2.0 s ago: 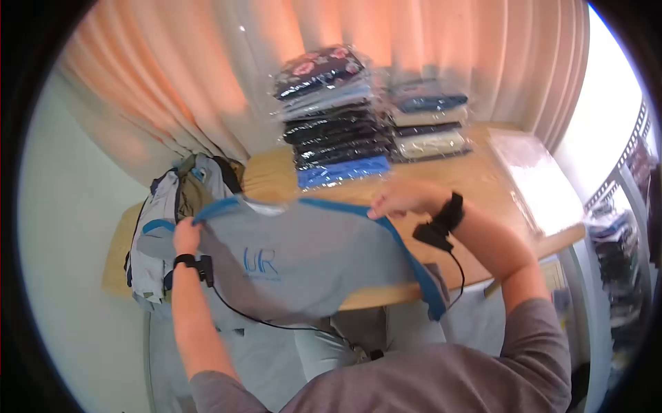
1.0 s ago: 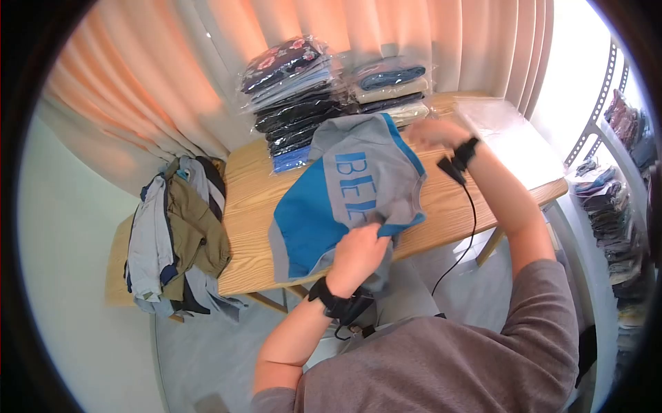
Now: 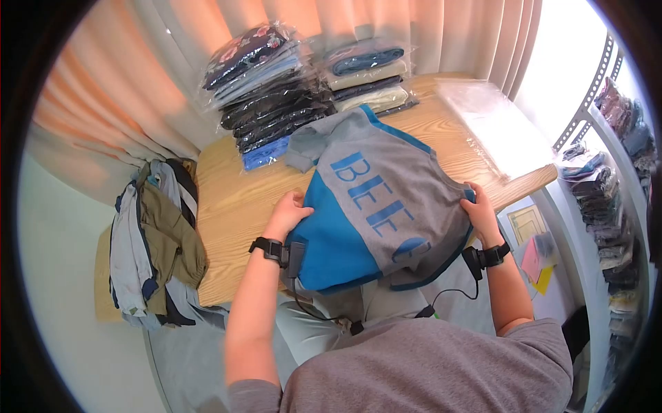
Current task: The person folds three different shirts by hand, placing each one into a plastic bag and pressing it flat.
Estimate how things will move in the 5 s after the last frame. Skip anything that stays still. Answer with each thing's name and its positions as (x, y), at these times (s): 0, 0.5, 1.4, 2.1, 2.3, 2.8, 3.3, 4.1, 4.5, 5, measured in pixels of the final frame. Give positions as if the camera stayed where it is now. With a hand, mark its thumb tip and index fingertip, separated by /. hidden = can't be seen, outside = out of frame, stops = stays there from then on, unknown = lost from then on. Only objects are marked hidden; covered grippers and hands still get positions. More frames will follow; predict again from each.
gray and blue sweatshirt: (372, 201) (364, 207) (338, 215) (344, 207) (344, 211) (342, 212) (339, 215) (341, 215) (333, 199) (344, 200)
left hand: (312, 208)/(301, 197) (308, 199)/(303, 193) (259, 210)/(252, 196) (270, 190)/(256, 168) (262, 192)/(249, 171) (239, 275)/(237, 270) (249, 274)/(252, 279) (257, 293)/(258, 283) (259, 243)/(251, 229) (267, 240)/(258, 225)
right hand: (462, 203)/(464, 184) (454, 208)/(458, 185) (343, 139)/(344, 133) (370, 160)/(354, 138) (385, 160)/(373, 142) (423, 272)/(426, 256) (423, 260)/(415, 252) (440, 236)/(426, 230) (419, 189)/(421, 177) (400, 262)/(403, 259)

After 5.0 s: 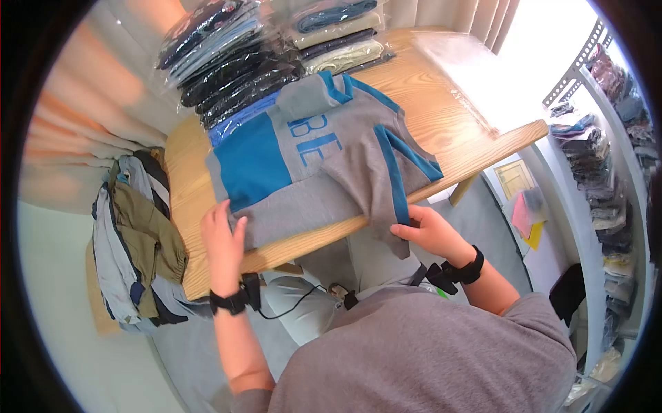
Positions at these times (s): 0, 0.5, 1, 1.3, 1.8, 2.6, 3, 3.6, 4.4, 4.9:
left hand: (242, 220)/(229, 204) (327, 190)/(316, 163) (243, 173)/(244, 145) (252, 221)/(247, 201) (254, 217)/(259, 200) (238, 212)/(240, 180) (259, 165)/(248, 150) (247, 192)/(241, 176) (257, 89)/(242, 97) (221, 149)/(217, 142)
right hand: (390, 228)/(392, 224) (401, 169)/(397, 165) (427, 156)/(424, 154) (423, 171)/(424, 157) (441, 157)/(431, 163) (436, 174)/(435, 174) (433, 166)/(438, 166) (424, 158)/(429, 161) (428, 155)/(431, 154) (432, 166)/(435, 155)

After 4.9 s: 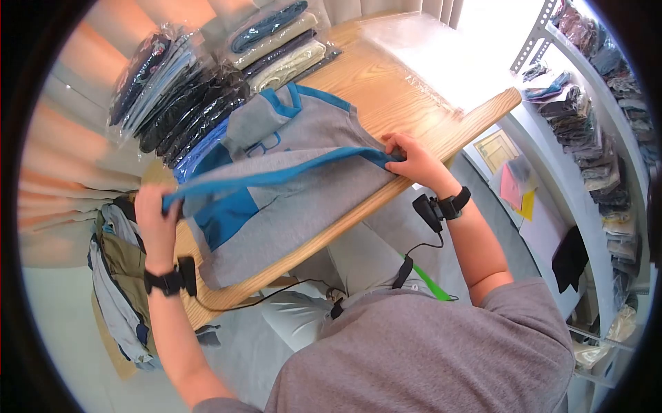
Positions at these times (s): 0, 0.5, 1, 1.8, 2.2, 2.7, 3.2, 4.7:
gray and blue sweatshirt: (288, 184) (267, 196) (257, 199) (265, 203) (251, 201) (271, 197) (253, 209) (279, 189)
left hand: (173, 198)/(167, 194) (179, 270)/(179, 265) (199, 286)/(200, 278) (242, 286)/(226, 260) (144, 251)/(140, 233) (188, 207)/(186, 194) (186, 240)/(192, 227) (259, 285)/(269, 252)
right hand: (391, 165)/(392, 153) (395, 167)/(392, 159) (393, 168)/(392, 161) (344, 202)/(337, 174) (280, 114)/(280, 101) (250, 101)/(255, 101) (281, 56)/(274, 61) (337, 109)/(327, 106)

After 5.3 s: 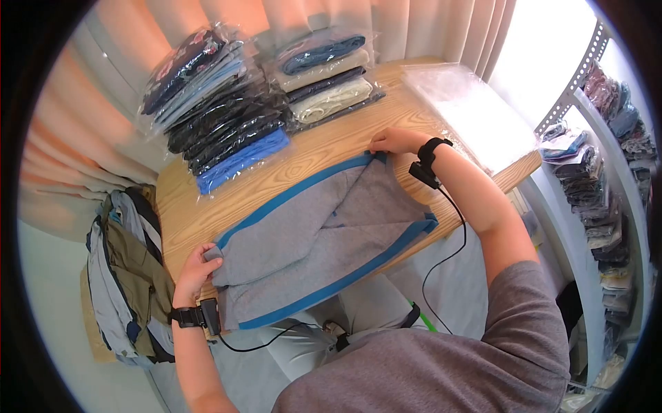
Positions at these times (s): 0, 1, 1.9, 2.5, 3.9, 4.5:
gray and blue sweatshirt: (316, 235) (314, 237) (313, 238) (299, 250) (305, 246) (335, 230)
left hand: (219, 261)/(216, 247) (214, 258)/(213, 249) (209, 262)/(209, 260) (212, 266)/(215, 276) (217, 251)/(218, 259) (273, 221)/(284, 223)
right hand: (370, 148)/(373, 154) (369, 152)/(366, 153) (367, 153)/(376, 155) (324, 218)/(323, 203) (278, 295)/(266, 267) (310, 236)/(303, 225)

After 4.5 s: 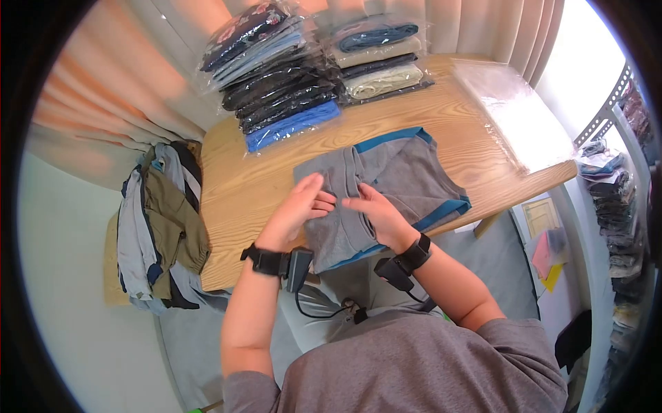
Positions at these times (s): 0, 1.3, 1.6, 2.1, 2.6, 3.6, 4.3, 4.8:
gray and blue sweatshirt: (374, 194) (372, 195) (367, 196) (392, 180) (391, 182) (391, 186) (365, 146) (372, 191)
left hand: (318, 175)/(327, 181) (319, 206)/(314, 198) (323, 184)/(320, 173) (406, 203)/(403, 178) (411, 199)/(404, 176) (371, 159)/(359, 132) (331, 198)/(334, 154) (386, 260)/(382, 218)
right hand: (351, 194)/(344, 186) (350, 223)/(349, 194) (354, 220)/(346, 196) (410, 189)/(386, 176) (433, 231)/(416, 237) (408, 214)/(411, 190) (391, 174)/(388, 149) (418, 173)/(389, 176)

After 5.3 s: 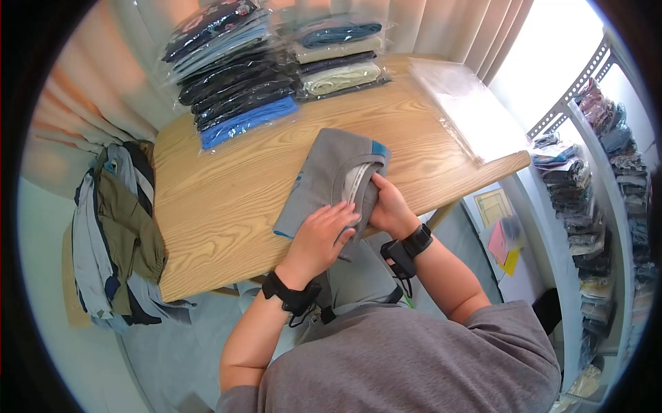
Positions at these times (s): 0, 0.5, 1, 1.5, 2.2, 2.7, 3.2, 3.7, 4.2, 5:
gray and blue sweatshirt: (333, 186) (331, 189) (339, 181) (339, 181) (339, 181) (339, 181) (339, 181) (335, 177) (339, 170) (436, 182)
clear plastic bag: hidden hidden hidden hidden (470, 105) (432, 111) (271, 188) (259, 213) (257, 211) (262, 206)
left hand: (352, 230)/(355, 212) (365, 250)/(366, 220) (353, 253)/(353, 220) (343, 255)/(358, 220) unknown
right hand: (371, 171)/(349, 172) (356, 174)/(348, 177) (328, 176)/(311, 153) (423, 122)/(428, 108) (469, 122)/(472, 123) (393, 166)/(385, 151) (346, 216)/(342, 200) (357, 158)/(352, 161) (358, 165)/(350, 160) (471, 191)/(459, 178)

